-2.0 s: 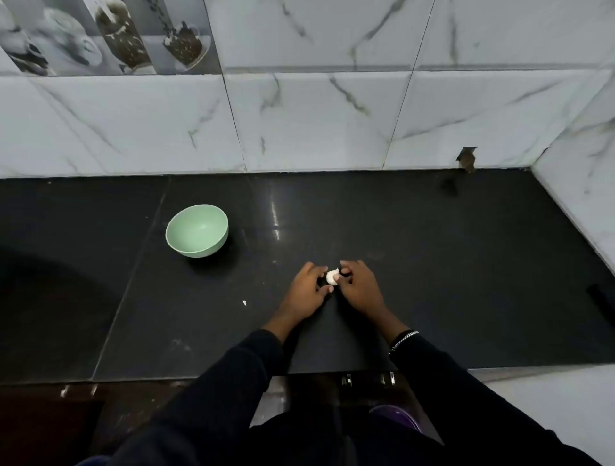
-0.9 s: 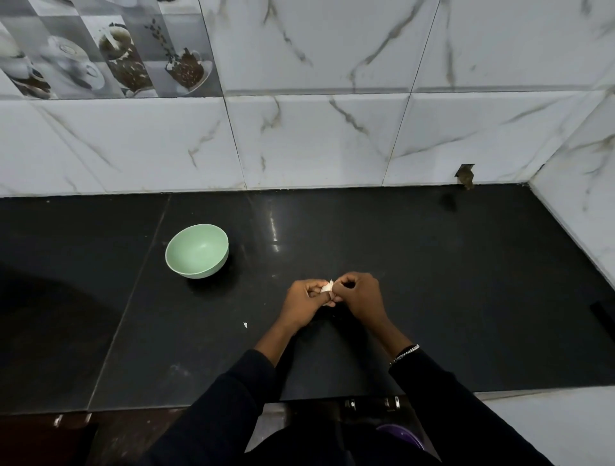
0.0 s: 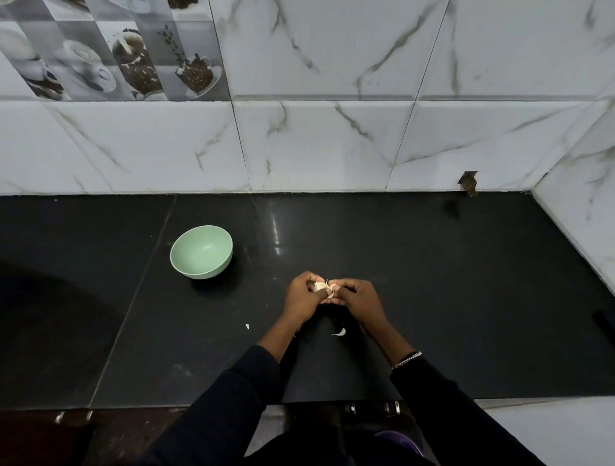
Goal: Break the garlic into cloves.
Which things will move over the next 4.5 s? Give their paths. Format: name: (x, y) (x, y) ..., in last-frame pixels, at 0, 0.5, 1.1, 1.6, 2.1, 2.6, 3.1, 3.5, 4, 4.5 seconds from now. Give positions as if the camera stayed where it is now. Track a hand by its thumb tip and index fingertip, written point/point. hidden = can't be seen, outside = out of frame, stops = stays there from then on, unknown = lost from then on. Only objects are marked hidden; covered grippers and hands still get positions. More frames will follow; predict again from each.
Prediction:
left hand: (330, 293)/(324, 285) (335, 296)/(330, 292) (325, 295)/(328, 297) (324, 296)/(315, 294) (327, 294)/(325, 290) (322, 290)/(327, 285) (322, 289)/(329, 286) (327, 292)/(330, 286) (329, 287)/(331, 288) (319, 297)/(329, 283)
right hand: (336, 289)/(329, 286) (333, 297)/(331, 290) (340, 301)/(336, 295) (346, 296)/(338, 289) (329, 298)/(325, 290) (326, 297)/(325, 291) (332, 302)/(328, 291) (332, 288)/(328, 290) (329, 289)/(329, 290) (336, 293)/(331, 289)

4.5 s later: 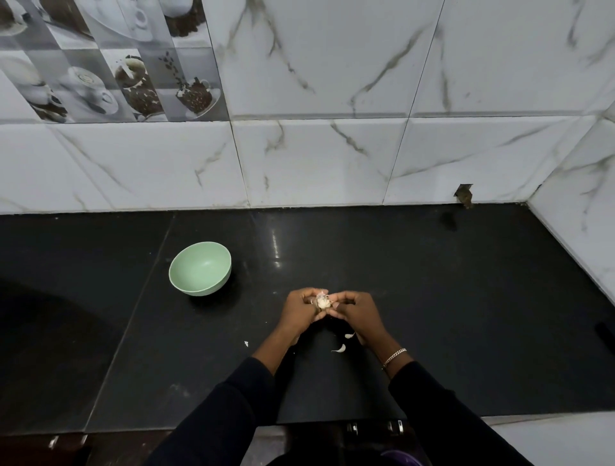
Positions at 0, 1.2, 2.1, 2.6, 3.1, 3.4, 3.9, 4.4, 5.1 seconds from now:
white garlic bulb: (323, 302) (325, 302) (326, 309) (326, 311) (323, 309) (323, 306) (325, 309) (320, 309) (326, 315)
left hand: (318, 312)/(328, 298) (322, 304)/(325, 305) (324, 315)/(324, 320) (325, 316)/(324, 325) (324, 314)/(316, 323) (325, 310)/(319, 320) (319, 309)/(322, 316) (316, 312)/(319, 316) (315, 316)/(323, 329)
right hand: (335, 308)/(330, 303) (335, 308)/(333, 307) (329, 311)/(329, 316) (328, 310)/(331, 317) (328, 312)/(328, 316) (329, 308)/(328, 313) (334, 309)/(331, 313) (325, 316)/(322, 309) (329, 313)/(330, 319)

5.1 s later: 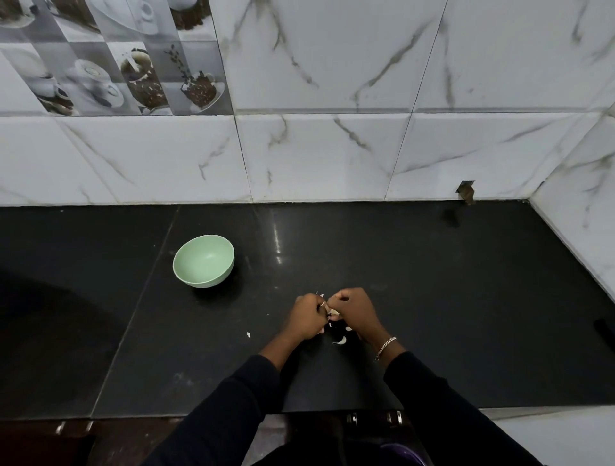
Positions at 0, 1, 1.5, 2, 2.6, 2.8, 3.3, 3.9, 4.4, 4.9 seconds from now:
left hand: (316, 309)/(325, 321) (319, 305)/(323, 298) (322, 301)/(325, 303) (314, 305)/(324, 310) (314, 307)/(320, 306) (309, 305)/(318, 303) (315, 302)/(309, 291) (327, 307)/(329, 295) (323, 301)/(324, 304) (320, 300)/(319, 305)
right hand: (330, 306)/(331, 312) (339, 300)/(333, 296) (324, 302)/(322, 298) (323, 305)/(327, 313) (333, 301)/(332, 309) (336, 301)/(332, 305) (330, 301)/(324, 296) (330, 298)/(331, 292) (338, 296)/(334, 298) (327, 307)/(324, 303)

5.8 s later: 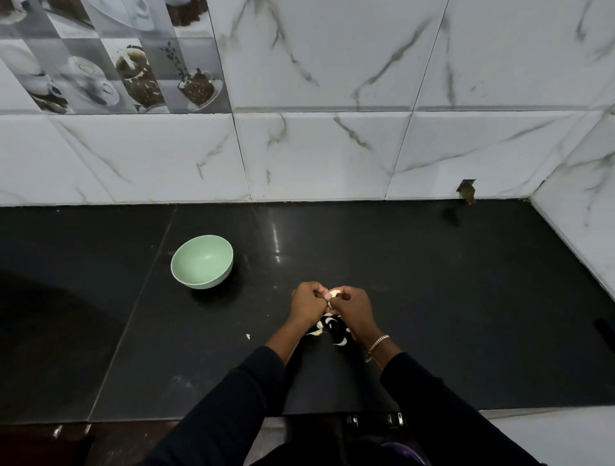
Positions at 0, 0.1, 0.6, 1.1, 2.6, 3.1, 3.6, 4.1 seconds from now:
right hand: (326, 301)/(327, 299) (328, 305)/(326, 301) (330, 302)/(327, 299) (328, 302)/(324, 297) (330, 304)/(327, 296) (329, 298)/(327, 306) (333, 301)/(330, 309) (339, 298)/(336, 297)

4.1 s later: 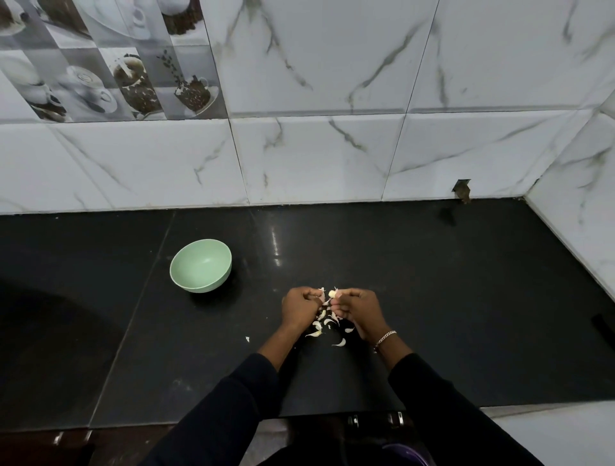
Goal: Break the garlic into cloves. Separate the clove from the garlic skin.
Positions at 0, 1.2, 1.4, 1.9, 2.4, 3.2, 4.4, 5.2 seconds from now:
white garlic bulb: (330, 297) (327, 306) (328, 302) (327, 305) (326, 305) (328, 310) stops
left hand: (321, 300)/(323, 295) (322, 304)/(330, 303) (323, 299)/(327, 302) (322, 306)/(324, 307) (318, 308)/(321, 307) (306, 309)/(316, 307) (316, 306)/(319, 304) (304, 316)/(313, 318)
right hand: (337, 298)/(334, 298) (328, 304)/(329, 313) (334, 301)/(331, 308) (327, 305)/(322, 300) (334, 307)/(332, 304) (340, 307)/(337, 311) (333, 341)/(337, 311) (346, 307)/(342, 305)

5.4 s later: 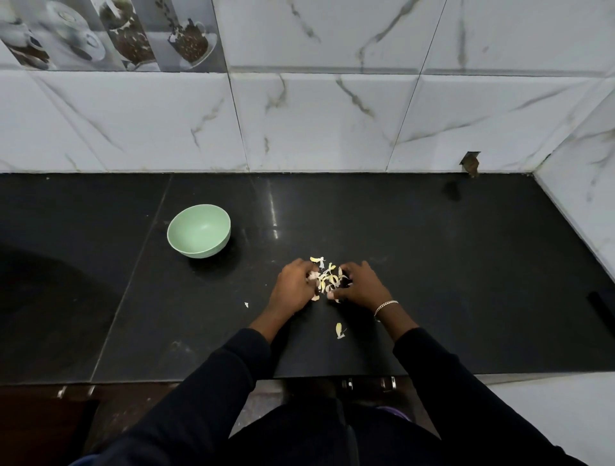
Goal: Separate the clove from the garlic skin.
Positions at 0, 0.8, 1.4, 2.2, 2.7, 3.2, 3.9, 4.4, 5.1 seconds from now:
white garlic bulb: (327, 280) (315, 269) (313, 269) (311, 265) (316, 260) stops
left hand: (314, 281)/(316, 273) (301, 274)/(309, 273) (294, 284)/(269, 267) (308, 276)/(298, 247) (318, 285)/(298, 252) (321, 276)/(324, 266) (308, 265)/(308, 272) (318, 269)/(320, 272) (314, 280)/(318, 282)
right hand: (329, 299)/(338, 278) (327, 273)/(317, 274) (330, 351)/(324, 318) (326, 272)/(320, 274) (322, 273)/(319, 270) (326, 268)/(326, 272) (327, 271)/(325, 275) (322, 272)/(327, 276) (328, 275)/(325, 279)

